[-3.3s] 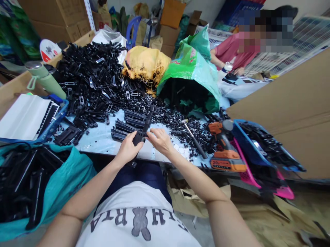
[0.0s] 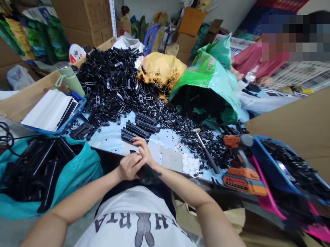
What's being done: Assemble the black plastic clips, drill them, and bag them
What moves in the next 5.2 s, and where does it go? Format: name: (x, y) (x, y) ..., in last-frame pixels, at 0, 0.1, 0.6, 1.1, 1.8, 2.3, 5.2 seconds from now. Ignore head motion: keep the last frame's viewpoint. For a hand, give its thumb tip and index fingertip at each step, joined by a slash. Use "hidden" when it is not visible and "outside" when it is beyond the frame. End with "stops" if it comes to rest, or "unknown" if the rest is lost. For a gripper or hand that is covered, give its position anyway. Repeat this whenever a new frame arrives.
black hinged plastic clip: (146, 172) (136, 153) hidden hidden hidden hidden hidden
bunch of assembled black clips: (139, 129) (135, 133) (133, 134) (129, 142) (27, 170) (21, 181) hidden
teal bag of black clips: (49, 175) (49, 175) (49, 175) (49, 175) (49, 175) (29, 198) (57, 166)
left hand: (144, 177)/(146, 161) (137, 158)/(140, 148) (128, 149)/(128, 150) (128, 141)/(122, 140) (20, 172)/(19, 168) (41, 219)/(40, 218) unknown
right hand: (140, 147)/(134, 144) (141, 134)/(139, 127) (144, 130)/(141, 111) unknown

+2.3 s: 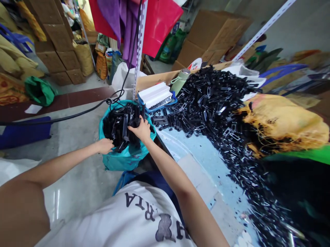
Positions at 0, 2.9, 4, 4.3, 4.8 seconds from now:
teal bag of black clips: (125, 137) (120, 125) stops
short black clip lever: hidden hidden (213, 177) (211, 178) (209, 183)
right hand: (129, 127)/(141, 115) (189, 154)/(183, 159) (256, 143)/(256, 145) (259, 145)/(253, 146) (254, 142)/(258, 145)

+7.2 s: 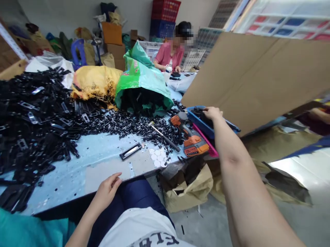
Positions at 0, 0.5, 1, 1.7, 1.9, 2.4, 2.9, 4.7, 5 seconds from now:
long black clip body: (131, 152) (128, 154) (119, 154) (121, 163) (117, 165) (116, 165) (123, 162) (137, 157) (137, 157)
short black clip lever: hidden hidden (79, 152) (98, 165) (99, 169) (99, 165) (109, 164) hidden hidden
left hand: (120, 179)/(121, 175) (90, 164)/(89, 162) (79, 158)/(75, 156) (99, 168)/(99, 163) (100, 167)/(103, 161) (99, 164)/(103, 156) (105, 167)/(107, 175) (61, 162)/(54, 162) (77, 155)/(76, 157)
right hand: (205, 109)/(205, 109) (129, 156)/(122, 150) (112, 152)/(113, 148) (120, 168)/(117, 159) (110, 161)/(108, 154) (108, 168)/(105, 155) (118, 165)/(115, 153) (205, 116)/(204, 114) (146, 135)/(146, 134)

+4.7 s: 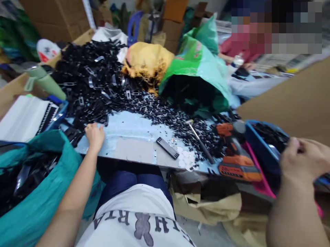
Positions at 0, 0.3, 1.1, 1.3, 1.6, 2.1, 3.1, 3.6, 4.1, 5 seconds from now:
long black clip body: (168, 148) (168, 148) (168, 148) (168, 148) (168, 148) (155, 148) (151, 150) (148, 154) (147, 150) (144, 144)
short black clip lever: hidden (105, 117) (137, 150) (138, 153) (138, 144) (145, 143) (141, 144) hidden hidden hidden
left hand: (104, 125)/(99, 123) (116, 125)/(114, 126) (134, 153)/(136, 153) (134, 158)/(136, 158) (133, 141)/(134, 139) (144, 144)/(146, 137) (143, 142)/(145, 139) (138, 144)/(140, 142) unknown
right hand: (290, 136)/(285, 132) (191, 131)/(189, 130) (139, 151)/(142, 150) (142, 154)/(144, 153) (137, 153)/(137, 148) (157, 142)/(155, 136) (149, 147)/(147, 139) (142, 142)/(142, 144) (149, 135)/(148, 136) (174, 111)/(170, 110)

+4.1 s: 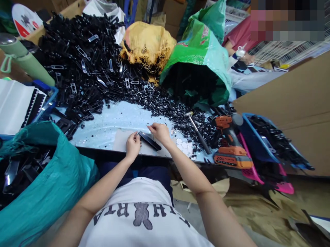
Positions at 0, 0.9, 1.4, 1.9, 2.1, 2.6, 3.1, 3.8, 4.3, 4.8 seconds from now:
long black clip body: (149, 143) (146, 136) (133, 137) (131, 140) (130, 140) (146, 137) (142, 137) (143, 137) (143, 139) (150, 159)
long black clip bar: hidden hidden (158, 138) (159, 143) (158, 141) (167, 140) (167, 140) (167, 140) (163, 140) (163, 157)
right hand: (150, 127)/(149, 128) (176, 103)/(171, 101) (160, 147)/(156, 137) (160, 149)/(160, 145) (161, 147)/(161, 143) (164, 131)/(165, 128) (164, 120)/(161, 118) (156, 136)/(154, 137) (156, 146)/(154, 137) (166, 160)/(169, 155)

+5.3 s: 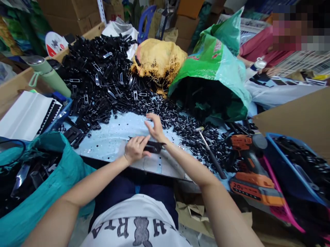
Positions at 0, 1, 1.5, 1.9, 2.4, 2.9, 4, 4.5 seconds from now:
long black clip body: (146, 145) (137, 129) stops
short black clip lever: hidden (142, 99) (143, 146) (139, 144) (138, 144) (151, 151) hidden hidden
long black clip body: hidden (161, 112) (160, 149) (157, 150) (148, 155) (162, 155) (151, 154) (140, 151)
left hand: (152, 157)/(150, 138) (141, 107)/(140, 101) (142, 149)/(144, 141) (139, 147)/(141, 140) (138, 146)/(140, 140) (149, 154)/(151, 146) (146, 151)/(154, 148) (151, 154)/(154, 149)
right hand: (147, 122)/(144, 119) (165, 118)/(166, 111) (157, 141)/(162, 132) (160, 155)/(158, 145) (144, 162)/(140, 151) (165, 149)/(162, 139) (204, 115)/(209, 115) (193, 116)/(203, 115)

